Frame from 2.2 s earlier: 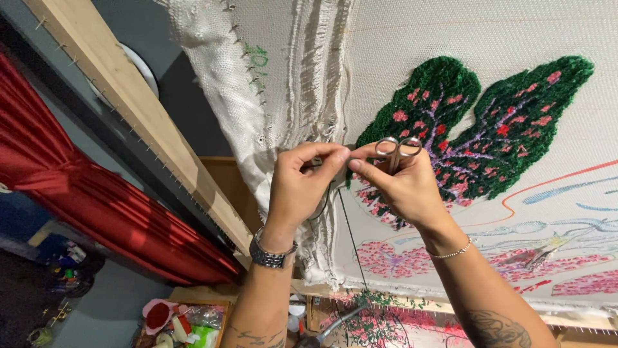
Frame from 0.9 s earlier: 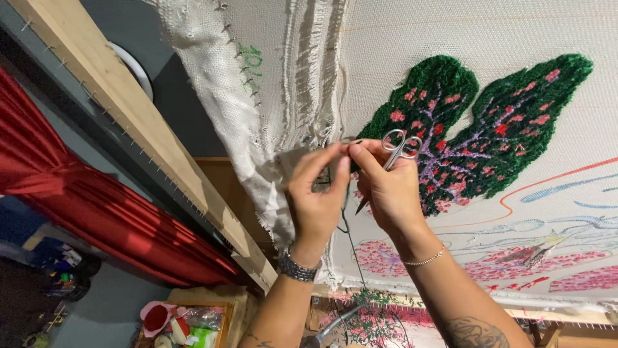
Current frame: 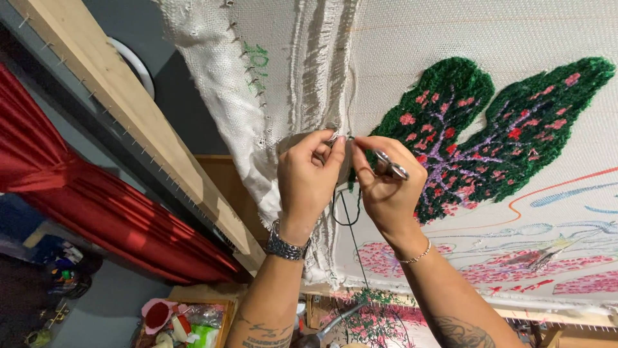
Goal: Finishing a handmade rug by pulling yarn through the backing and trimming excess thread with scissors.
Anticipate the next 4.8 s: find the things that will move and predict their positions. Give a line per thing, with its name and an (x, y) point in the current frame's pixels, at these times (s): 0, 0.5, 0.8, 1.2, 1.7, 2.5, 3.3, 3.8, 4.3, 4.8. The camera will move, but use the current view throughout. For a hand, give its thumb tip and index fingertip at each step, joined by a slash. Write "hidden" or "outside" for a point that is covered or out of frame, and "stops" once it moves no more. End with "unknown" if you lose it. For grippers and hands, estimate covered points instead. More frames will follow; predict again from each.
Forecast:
small silver scissors: (384, 162) (367, 161) (367, 164) (370, 159) (370, 157) (373, 161) stops
dark green yarn strand: (342, 196) (339, 194) (337, 193) (339, 192) (339, 192) (339, 191) (338, 190) (339, 190) (337, 188) (308, 129)
left hand: (342, 141)/(335, 134) (338, 139)/(336, 134) (333, 127)/(324, 148) (340, 127)/(334, 140) (342, 130)/(344, 144) (339, 134)/(337, 135) (333, 136)/(330, 129) (336, 132)/(336, 125) (341, 139)/(334, 134) (273, 133)/(273, 128)

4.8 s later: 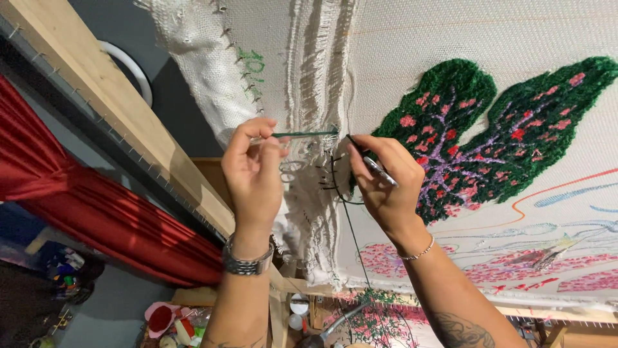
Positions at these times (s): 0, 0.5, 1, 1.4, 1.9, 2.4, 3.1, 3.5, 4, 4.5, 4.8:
small silver scissors: (374, 166) (308, 237) (324, 203) (329, 195) (351, 177) (338, 165) (318, 172) (377, 148) (396, 151) (362, 166) (392, 154)
dark green yarn strand: (307, 134) (301, 176) (244, 131) (201, 138) (189, 140) (150, 181) (305, 198) (318, 175) (327, 178) (325, 176) (304, 172)
left hand: (271, 139)/(271, 134) (281, 174)/(287, 146) (160, 159)/(190, 128) (80, 169)/(110, 131) (48, 164)/(86, 132) outside/(22, 231) (306, 200)/(309, 207) (332, 197)/(321, 194) (332, 169)/(331, 177) (328, 174)/(331, 167) (304, 153)/(303, 150)
right hand: (351, 148)/(358, 137) (284, 224)/(283, 214) (294, 206)/(289, 191) (306, 188)/(306, 178) (330, 162)/(326, 145) (321, 154)/(326, 144) (301, 183)/(289, 166) (340, 162)/(336, 163) (357, 165)/(349, 158) (345, 174)/(342, 164) (372, 143)/(366, 145)

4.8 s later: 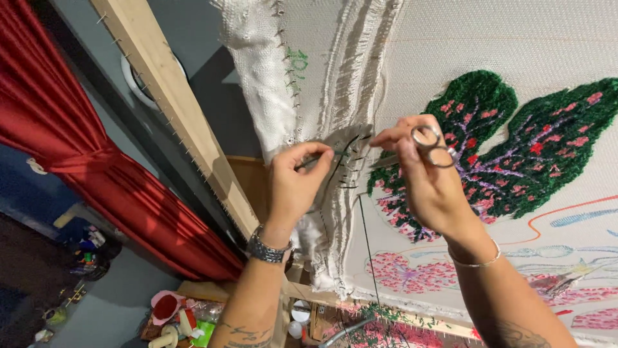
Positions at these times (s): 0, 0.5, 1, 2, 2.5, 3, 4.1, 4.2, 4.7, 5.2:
small silver scissors: (417, 153) (374, 164) (360, 158) (372, 132) (352, 160) (358, 155) (376, 159) stops
dark green yarn strand: (328, 169) (338, 184) (336, 179) (339, 180) (332, 180) (333, 178) stops
left hand: (330, 152)/(330, 149) (338, 146)/(342, 106) (335, 144)/(333, 114) (332, 145)/(334, 108) (325, 143)/(328, 109) (327, 140)/(329, 113) (330, 133)/(326, 129) (331, 134)/(327, 129) stops
right hand: (400, 141)/(393, 143) (359, 164)/(360, 150) (350, 156)/(346, 137) (353, 124)/(354, 122) (372, 170)/(336, 142) (343, 152)/(338, 137) (358, 151)/(356, 143) (357, 149)/(355, 140) (358, 148)/(358, 141) (352, 145)/(351, 137)

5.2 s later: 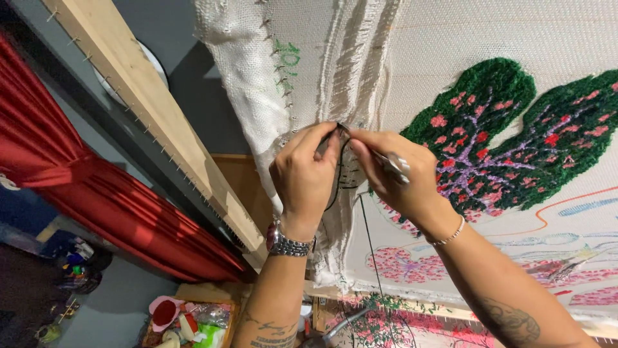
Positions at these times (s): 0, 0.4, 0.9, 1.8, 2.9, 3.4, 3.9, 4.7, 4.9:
small silver scissors: (382, 159) (382, 144) (361, 131) (360, 131) (364, 166) (400, 163) (398, 178) outside outside
dark green yarn strand: (338, 177) (340, 153) (344, 160) (346, 160) (348, 161) (361, 161) (371, 161) (518, 167) (530, 196)
left hand: (336, 134)/(331, 122) (345, 139)/(338, 124) (339, 132)/(334, 122) (337, 137)/(332, 128) (341, 136)/(336, 124) (355, 141)/(351, 128) (372, 155)/(375, 137) (435, 155)/(438, 144) (469, 159)/(471, 146)
right hand: (357, 144)/(357, 135) (385, 141)/(373, 142) (360, 142)/(356, 136) (349, 135)/(353, 142) (354, 140)/(359, 136) (371, 140)/(370, 138) (369, 157)/(373, 127) outside outside

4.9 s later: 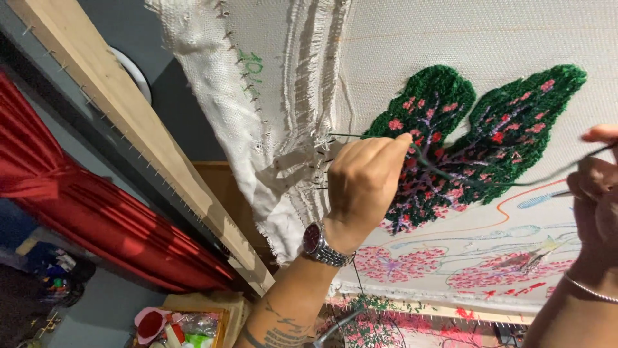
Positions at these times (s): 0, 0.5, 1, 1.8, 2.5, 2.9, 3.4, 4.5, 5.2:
small silver scissors: (584, 192) (480, 158) (453, 142) (421, 150) (397, 163) (392, 162) (411, 139) (377, 162) (362, 164)
dark green yarn strand: (464, 179) (411, 171) (369, 161) (359, 165) (334, 178) (334, 177) (336, 177) (337, 179) (332, 181)
left hand: (406, 149)/(406, 137) (414, 195)/(407, 172) (355, 183)/(355, 171) (351, 170)/(352, 168) (340, 134)/(335, 136) (339, 133)/(335, 133) (337, 135)/(336, 135) stops
right hand: (610, 137)/(588, 131) (434, 155)/(420, 171) (400, 146)/(394, 152) (378, 157)/(377, 157) (372, 152)/(369, 141) (365, 145)/(364, 134) (382, 130)/(369, 127) (349, 140)/(348, 130) (350, 151)/(355, 143)

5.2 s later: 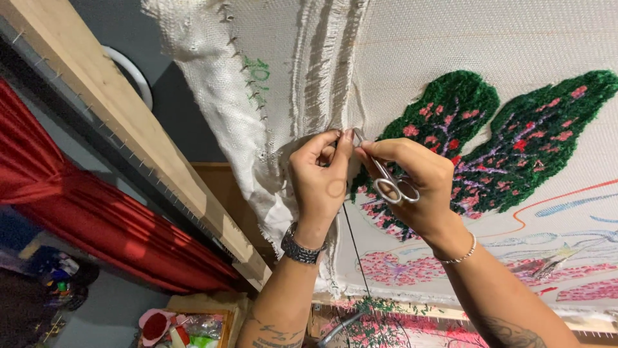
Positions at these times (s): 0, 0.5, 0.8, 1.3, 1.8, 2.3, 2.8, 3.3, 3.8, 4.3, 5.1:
small silver scissors: (380, 170) (386, 152) (397, 158) (402, 171) (421, 153) (399, 148) (380, 161) (376, 154) (377, 150) (373, 158) (433, 164)
dark green yarn strand: (345, 186) (348, 185) (346, 186) (351, 186) (357, 178) (360, 160) (358, 171) stops
left hand: (348, 135)/(349, 137) (348, 138)/(346, 134) (348, 135)/(346, 134) (351, 132)/(353, 133) (362, 129)/(357, 139) (355, 135)/(357, 143) (357, 137)/(359, 137) (355, 133)/(357, 136) stops
right hand: (366, 155)/(372, 147) (357, 139)/(360, 131) (369, 137)/(374, 144) (365, 184)/(366, 165) (385, 147)/(386, 140) (370, 136)/(374, 126) (363, 150)/(365, 130) (363, 140)/(369, 125) (361, 139)/(364, 123) (363, 147)/(366, 120) (405, 151)/(397, 140)

